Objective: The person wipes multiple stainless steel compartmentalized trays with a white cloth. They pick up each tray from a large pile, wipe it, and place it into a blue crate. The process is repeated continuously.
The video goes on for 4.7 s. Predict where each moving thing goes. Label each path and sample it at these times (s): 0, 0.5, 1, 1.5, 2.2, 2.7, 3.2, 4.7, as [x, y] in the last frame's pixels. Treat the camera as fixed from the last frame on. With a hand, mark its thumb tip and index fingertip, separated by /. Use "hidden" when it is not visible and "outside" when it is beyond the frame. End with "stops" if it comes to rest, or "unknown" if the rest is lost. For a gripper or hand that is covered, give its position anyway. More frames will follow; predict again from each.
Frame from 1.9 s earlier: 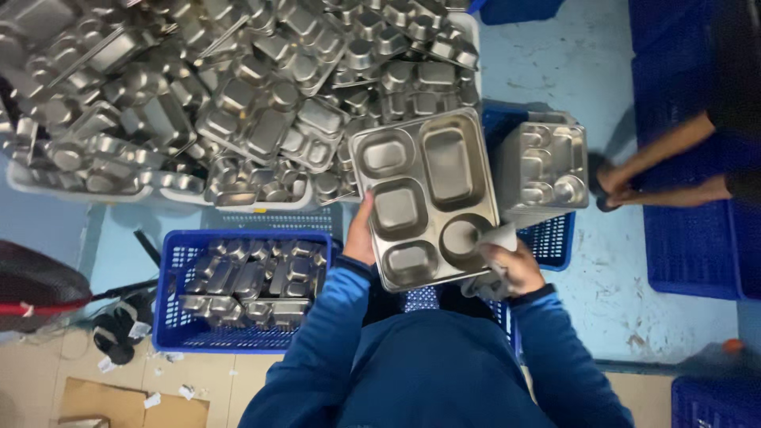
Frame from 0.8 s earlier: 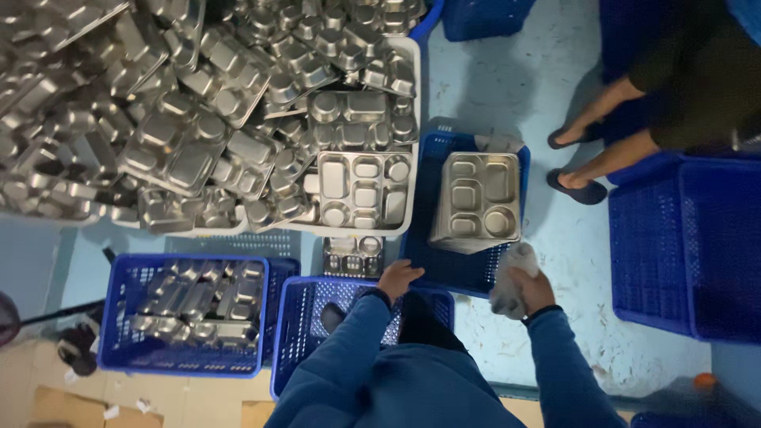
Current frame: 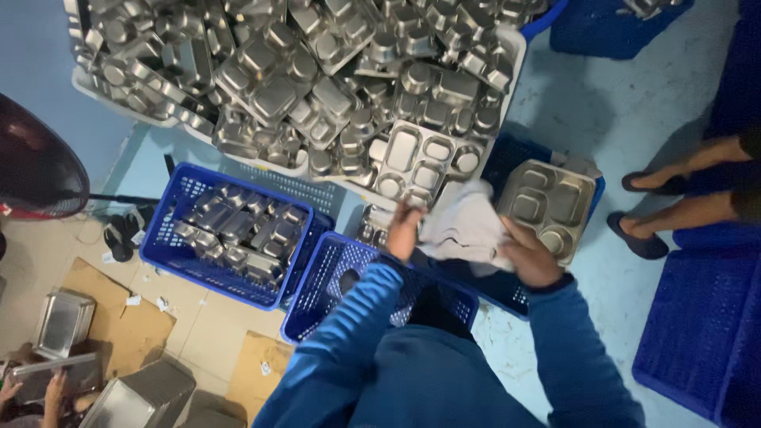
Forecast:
white cloth: [464, 228] [446, 243] [349, 234] [335, 237] [332, 237] [300, 197] [380, 205] [305, 297]
steel compartment tray: hidden hidden hidden [272, 248] [275, 258] [245, 210] [362, 249] [253, 238]
left hand: [424, 210]/[414, 194] [434, 250]/[437, 240] [370, 275]/[357, 244] [317, 250]/[300, 259] [306, 265]/[289, 275] [261, 240]/[220, 231] [345, 239]/[342, 243] [231, 267]/[264, 195]
right hand: [501, 247]/[492, 217] [472, 219]/[475, 205] [378, 236]/[373, 242] [340, 241]/[338, 242] [334, 242]/[335, 245] [307, 224]/[305, 216] [387, 221]/[381, 209] [316, 332]/[290, 310]

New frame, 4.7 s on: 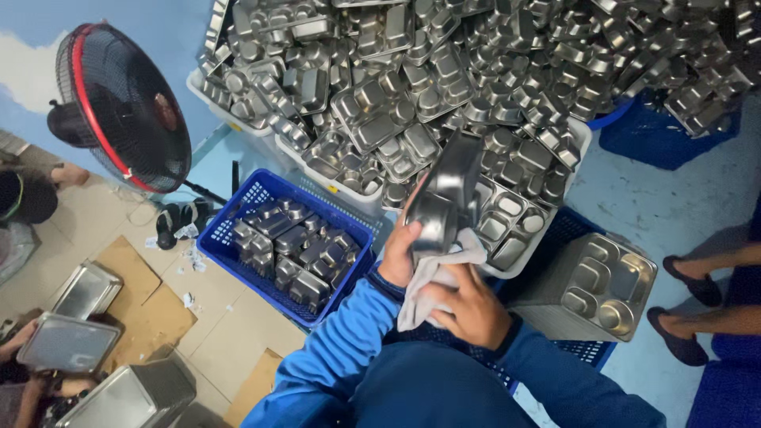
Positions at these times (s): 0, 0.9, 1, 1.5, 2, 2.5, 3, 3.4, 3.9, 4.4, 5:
white cloth: [435, 276] [487, 252] [489, 246] [549, 219] [555, 245] [535, 233] [539, 259] [556, 290] [522, 237] [472, 263] [510, 240]
steel compartment tray: [445, 200] [463, 214] [464, 209] [457, 228] [463, 261] [464, 281] [456, 238] [455, 247] [448, 231] [431, 246] [452, 229]
left hand: [411, 222]/[429, 177] [419, 254]/[447, 186] [414, 252]/[440, 185] [390, 248]/[422, 215] [390, 275]/[429, 247] [403, 356]/[454, 275] [369, 251]/[376, 264] [375, 243]/[377, 215] [388, 273]/[393, 234] [382, 283]/[386, 246] [399, 275]/[405, 225]
right hand: [433, 314]/[426, 282] [473, 261]/[494, 221] [473, 263]/[496, 222] [515, 242]/[558, 202] [595, 215]/[577, 197] [523, 201]/[512, 200] [519, 213]/[516, 199] [537, 253]/[538, 233] [473, 262]/[476, 249] [459, 269]/[457, 255] [481, 256]/[493, 240]

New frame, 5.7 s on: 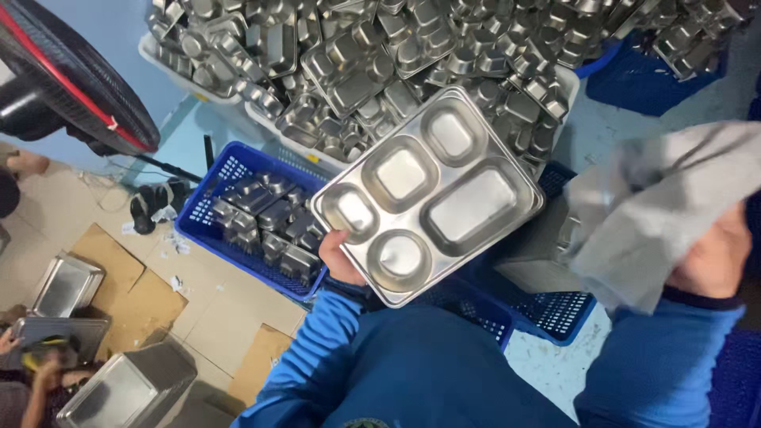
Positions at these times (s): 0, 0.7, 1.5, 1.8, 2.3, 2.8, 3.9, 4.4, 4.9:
white cloth: [654, 208] [497, 188] [453, 233] [422, 271] [439, 215] [524, 189] [598, 340] [649, 327] [602, 235]
steel compartment tray: [428, 196] [468, 215] [476, 162] [473, 167] [489, 211] [470, 222] [616, 271] [644, 223] [644, 223]
left hand: [344, 233]/[360, 206] [404, 238]/[414, 195] [425, 195]/[413, 152] [397, 191]/[403, 161] [419, 209]/[434, 177] [388, 221]/[408, 192] [527, 280]/[524, 273] [528, 275]/[524, 264] [598, 244]/[593, 220]
right hand: [656, 203]/[654, 181] [475, 218]/[475, 204] [437, 263]/[441, 251] [432, 265]/[429, 241] [428, 239]/[424, 225] [506, 211]/[529, 176] [598, 330]/[597, 329] [653, 311]/[648, 315] [614, 274]/[616, 236]

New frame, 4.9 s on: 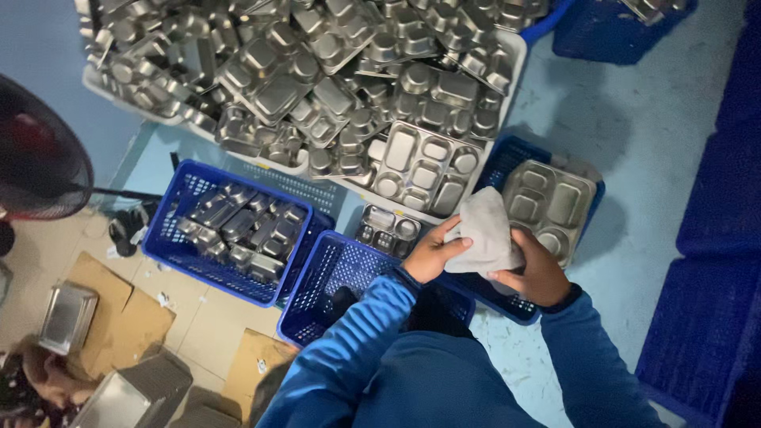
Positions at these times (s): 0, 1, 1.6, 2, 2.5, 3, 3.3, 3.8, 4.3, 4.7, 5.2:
white cloth: [483, 233] [439, 245] [426, 212] [412, 191] [406, 190] [367, 185] [359, 207] [353, 198] [322, 244] [333, 219] [356, 249]
steel compartment tray: hidden hidden hidden hidden hidden hidden hidden hidden hidden [247, 247] [295, 248]
left hand: [472, 245]/[476, 217] [430, 231]/[422, 231] [356, 224]/[354, 205] [326, 193]/[324, 186] [301, 194]/[306, 189] [339, 192]/[351, 189] [329, 191]/[337, 184] [300, 208]/[300, 201] [354, 254]/[353, 237] [318, 252]/[302, 249] [327, 250]/[309, 262]
right hand: [493, 275]/[501, 231] [444, 243]/[459, 205] [478, 197]/[481, 186] [483, 160]/[488, 158] [499, 151]/[494, 146] [396, 170]/[390, 163] [382, 206]/[376, 172] [382, 170]/[387, 158] [364, 219]/[358, 223] [340, 223]/[336, 221] [364, 259]/[366, 257]

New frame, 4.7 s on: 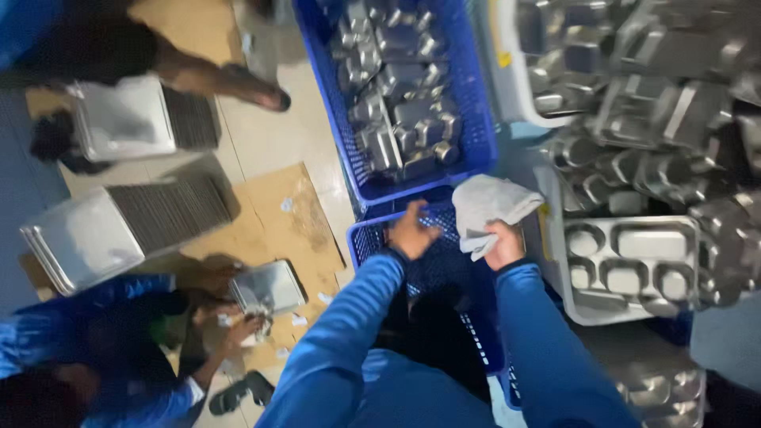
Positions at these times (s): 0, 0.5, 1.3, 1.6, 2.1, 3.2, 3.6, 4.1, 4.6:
white cloth: [487, 210] [444, 220] [455, 205] [538, 304] outside outside outside outside hidden
steel compartment tray: [378, 133] [394, 150] [437, 154] [602, 237] outside outside outside outside outside
left hand: [441, 232]/[426, 203] [415, 185]/[387, 172] [417, 203]/[441, 185] [505, 274]/[530, 215] [545, 377]/[608, 334] outside outside outside outside
right hand: [490, 225]/[485, 214] [441, 239]/[444, 239] [462, 243]/[452, 213] [487, 366]/[488, 300] outside outside outside outside unknown

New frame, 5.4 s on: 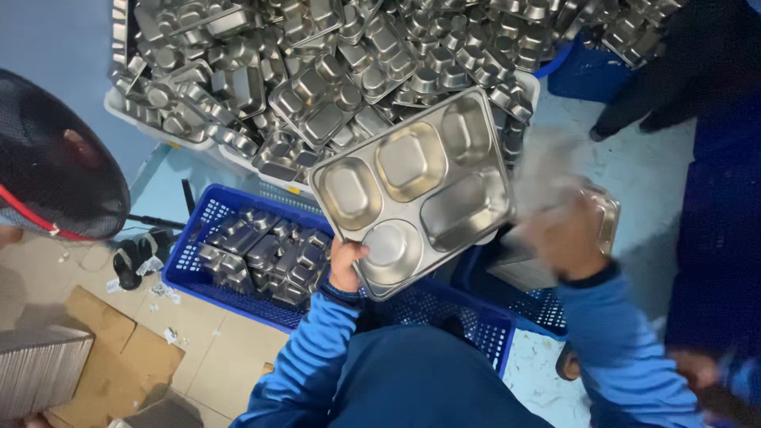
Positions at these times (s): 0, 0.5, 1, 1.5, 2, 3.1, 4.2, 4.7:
white cloth: [545, 178] [508, 236] [477, 276] [491, 262] [459, 254] [434, 286] [472, 237] [433, 279]
steel compartment tray: [411, 193] [404, 192] [479, 181] [477, 208] [496, 210] [454, 190] [438, 206] [413, 189]
left hand: [360, 250]/[368, 213] [351, 241]/[362, 208] [417, 226]/[404, 198] [456, 266]/[465, 201] [403, 248]/[464, 213] [434, 234]/[439, 153] [393, 233]/[425, 194] [369, 193]/[393, 173]
right hand: [543, 211]/[551, 181] [525, 255]/[519, 221] [469, 272]/[471, 256] [515, 246]/[500, 228] [435, 291]/[433, 242] [428, 285]/[449, 238] [456, 257]/[479, 203] [424, 310]/[422, 283]

